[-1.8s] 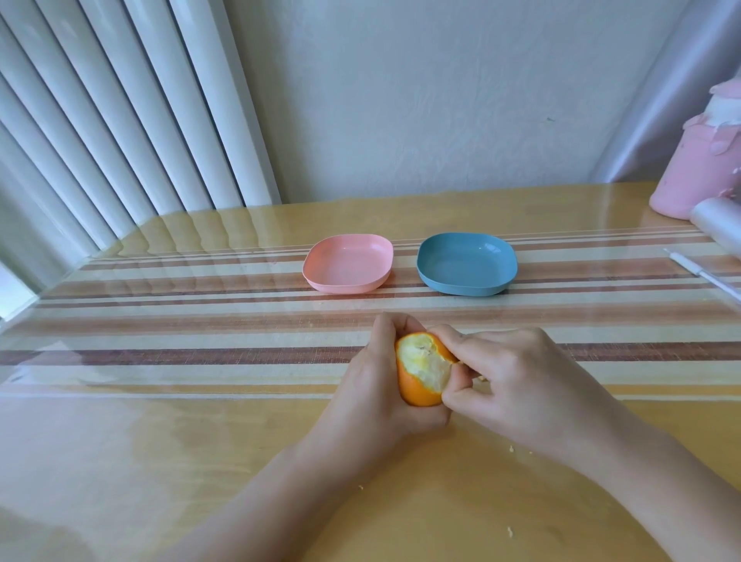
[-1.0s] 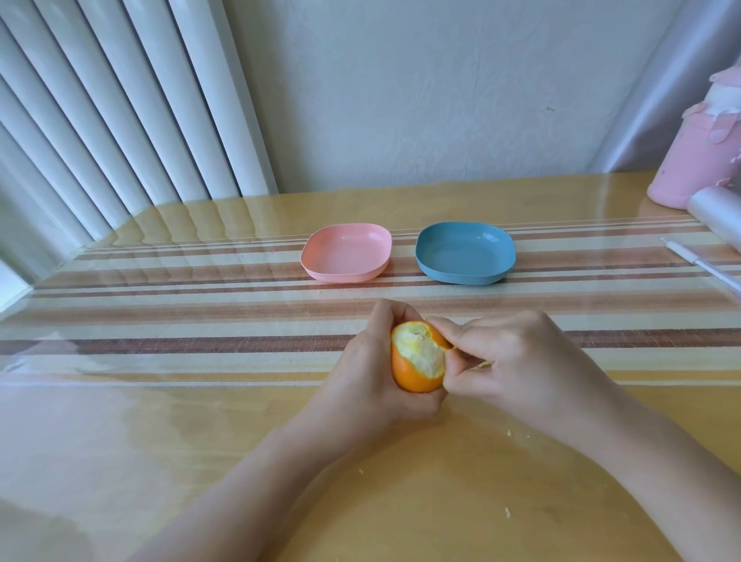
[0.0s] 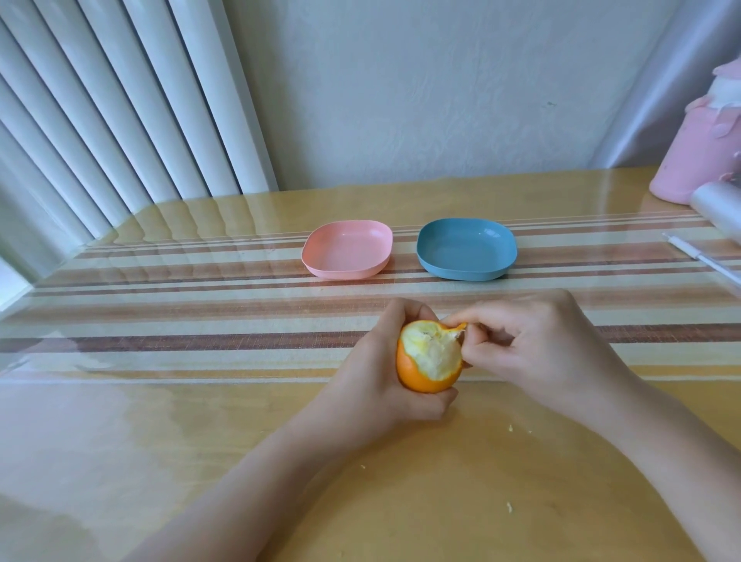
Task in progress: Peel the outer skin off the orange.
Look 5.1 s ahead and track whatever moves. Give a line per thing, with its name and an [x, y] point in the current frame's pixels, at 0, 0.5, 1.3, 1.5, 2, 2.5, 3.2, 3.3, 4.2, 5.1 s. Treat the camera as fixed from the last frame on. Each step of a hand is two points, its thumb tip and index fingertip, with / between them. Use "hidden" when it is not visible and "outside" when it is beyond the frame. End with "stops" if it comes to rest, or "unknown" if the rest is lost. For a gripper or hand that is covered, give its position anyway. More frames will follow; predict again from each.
orange: [428, 356] [412, 332] [404, 328] [410, 333] [410, 332] [421, 335] [410, 328] [413, 332] [418, 335] [419, 342]
left hand: [454, 398]/[439, 329] [440, 375]/[426, 288] [437, 365]/[410, 299] [446, 361]/[411, 306] [439, 359]/[409, 306] [450, 368]/[424, 312] [435, 365]/[421, 297] [451, 365]/[422, 303] [449, 361]/[420, 299] [449, 369]/[428, 312]
right hand: [468, 337]/[441, 328] [471, 307]/[452, 309] [413, 355]/[408, 295] [422, 340]/[408, 310] [431, 335]/[404, 316] [473, 320]/[475, 346] [425, 340]/[418, 286] [417, 340]/[411, 296] [445, 337]/[411, 299] [433, 346]/[406, 323]

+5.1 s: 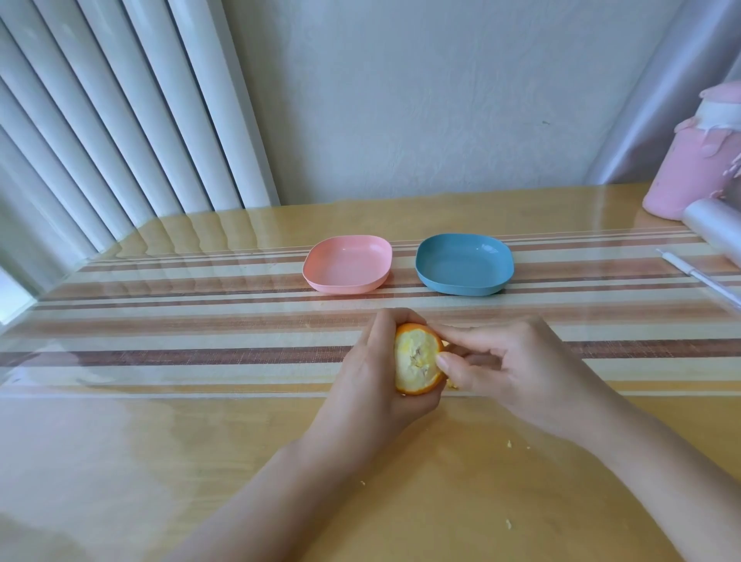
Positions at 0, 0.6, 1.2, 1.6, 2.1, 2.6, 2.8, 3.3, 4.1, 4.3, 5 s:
orange: [418, 358] [422, 362] [422, 358] [412, 342] [421, 347] [423, 348] [427, 353] [420, 353] [418, 351] [410, 349] [421, 349]
left hand: [448, 385]/[427, 328] [435, 391]/[427, 333] [469, 405]/[444, 327] [436, 380]/[422, 309] [450, 382]/[438, 312] [446, 395]/[433, 315] [451, 393]/[438, 323] [437, 400]/[432, 325] [449, 381]/[435, 332] [454, 383]/[417, 330] [463, 382]/[434, 324]
right hand: [431, 363]/[405, 340] [451, 366]/[427, 361] [455, 333]/[427, 331] [432, 355]/[415, 314] [457, 343]/[428, 324] [443, 358]/[416, 330] [463, 360]/[428, 334] [444, 355]/[417, 340] [438, 340]/[423, 336] [436, 352]/[420, 340] [459, 324]/[448, 332]

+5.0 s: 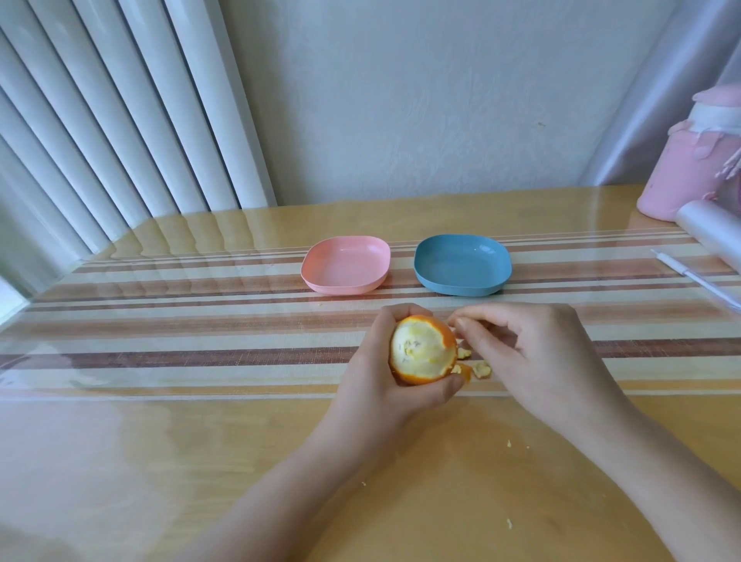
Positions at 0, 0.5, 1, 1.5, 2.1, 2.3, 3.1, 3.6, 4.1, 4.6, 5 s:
orange: [421, 350] [413, 351] [414, 354] [421, 370] [409, 349] [413, 354] [417, 357] [420, 365] [424, 358] [416, 359] [413, 357]
left hand: [464, 383]/[434, 325] [452, 383]/[430, 327] [455, 380]/[424, 327] [447, 402]/[433, 343] [438, 380]/[424, 317] [447, 387]/[428, 321] [444, 387]/[429, 324] [449, 394]/[435, 335] [465, 401]/[435, 335] [454, 397]/[432, 343] [443, 395]/[422, 335]
right hand: [460, 325]/[448, 333] [422, 366]/[416, 309] [443, 350]/[426, 327] [461, 359]/[440, 357] [423, 361]/[410, 312] [433, 359]/[412, 341] [441, 359]/[422, 351] [464, 367]/[479, 387] [459, 312]/[448, 313] [438, 361]/[426, 346] [441, 363]/[422, 351]

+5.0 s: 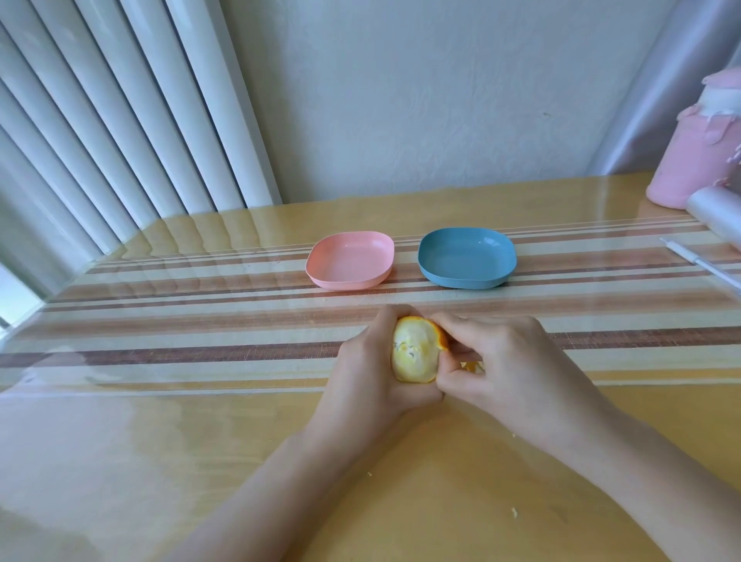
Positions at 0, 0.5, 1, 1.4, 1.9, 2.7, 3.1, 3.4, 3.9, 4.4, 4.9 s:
orange: [417, 349] [423, 353] [430, 354] [414, 336] [420, 341] [420, 347] [429, 349] [418, 334] [414, 345] [417, 343] [423, 346]
left hand: [447, 386]/[425, 327] [450, 388]/[431, 327] [467, 388]/[441, 328] [455, 367]/[429, 309] [460, 366]/[431, 314] [451, 383]/[432, 322] [470, 386]/[447, 325] [455, 373]/[427, 308] [446, 375]/[429, 321] [450, 375]/[429, 318] [461, 373]/[435, 316]
right hand: [444, 353]/[425, 343] [455, 358]/[433, 350] [472, 339]/[456, 348] [454, 309]/[445, 274] [445, 352]/[420, 312] [453, 353]/[413, 325] [468, 328]/[438, 322] [447, 321]/[430, 292] [434, 350]/[408, 314] [445, 345]/[415, 325] [456, 344]/[417, 318]

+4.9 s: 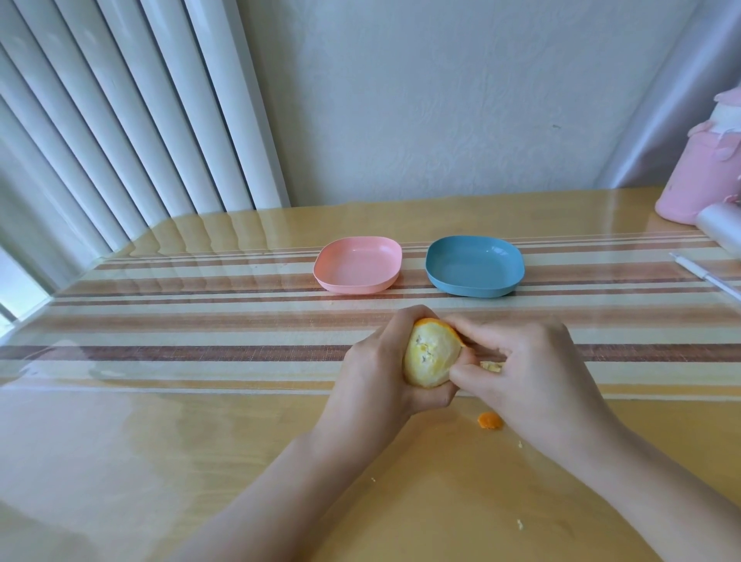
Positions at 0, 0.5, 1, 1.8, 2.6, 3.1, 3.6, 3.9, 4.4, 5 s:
orange: [432, 352] [430, 354] [415, 337] [417, 335] [421, 333] [413, 329] [425, 348] [434, 339] [419, 337] [422, 338]
left hand: [469, 381]/[444, 323] [462, 382]/[440, 324] [456, 364]/[426, 310] [465, 362]/[439, 300] [471, 361]/[439, 311] [440, 353]/[432, 347] [451, 382]/[454, 340] [446, 337]/[456, 350] [458, 341]/[444, 331] [448, 321]/[443, 340]
right hand: [465, 352]/[426, 324] [457, 355]/[426, 317] [437, 352]/[425, 303] [453, 342]/[426, 291] [465, 333]/[436, 300] [461, 320]/[450, 285] [448, 353]/[435, 296] [447, 350]/[443, 301] [450, 350]/[437, 319] [438, 347]/[423, 300]

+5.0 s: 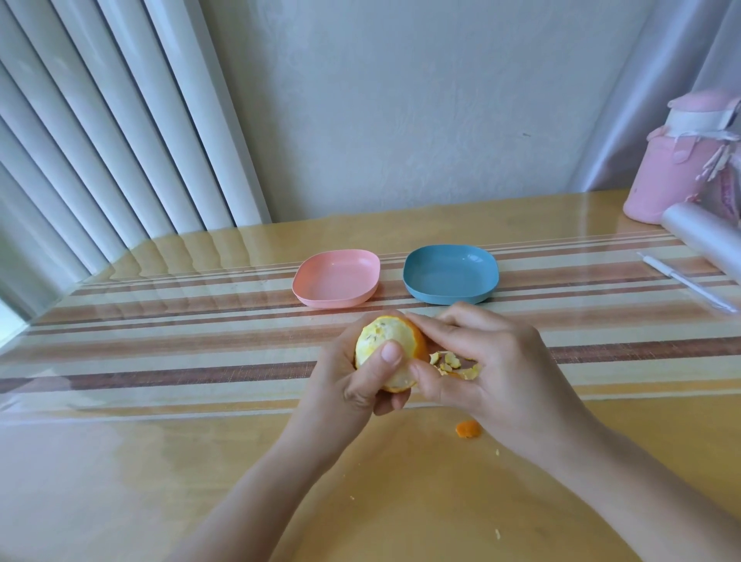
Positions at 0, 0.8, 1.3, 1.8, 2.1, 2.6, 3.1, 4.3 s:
orange: [390, 351] [396, 352] [401, 346] [393, 347] [392, 352] [388, 347] [388, 346] [405, 356]
left hand: [408, 335]/[414, 352] [429, 355]/[418, 338] [416, 334]/[420, 339] [377, 306]/[420, 352] [392, 328]/[410, 357] [393, 334]/[402, 359] [400, 327]/[409, 352] [404, 325]/[433, 366]
right hand: [405, 360]/[392, 313] [427, 353]/[407, 328] [463, 317]/[442, 318] [402, 361]/[395, 312] [416, 361]/[413, 354] [422, 356]/[418, 364] [416, 352]/[409, 372] [422, 366]/[408, 347]

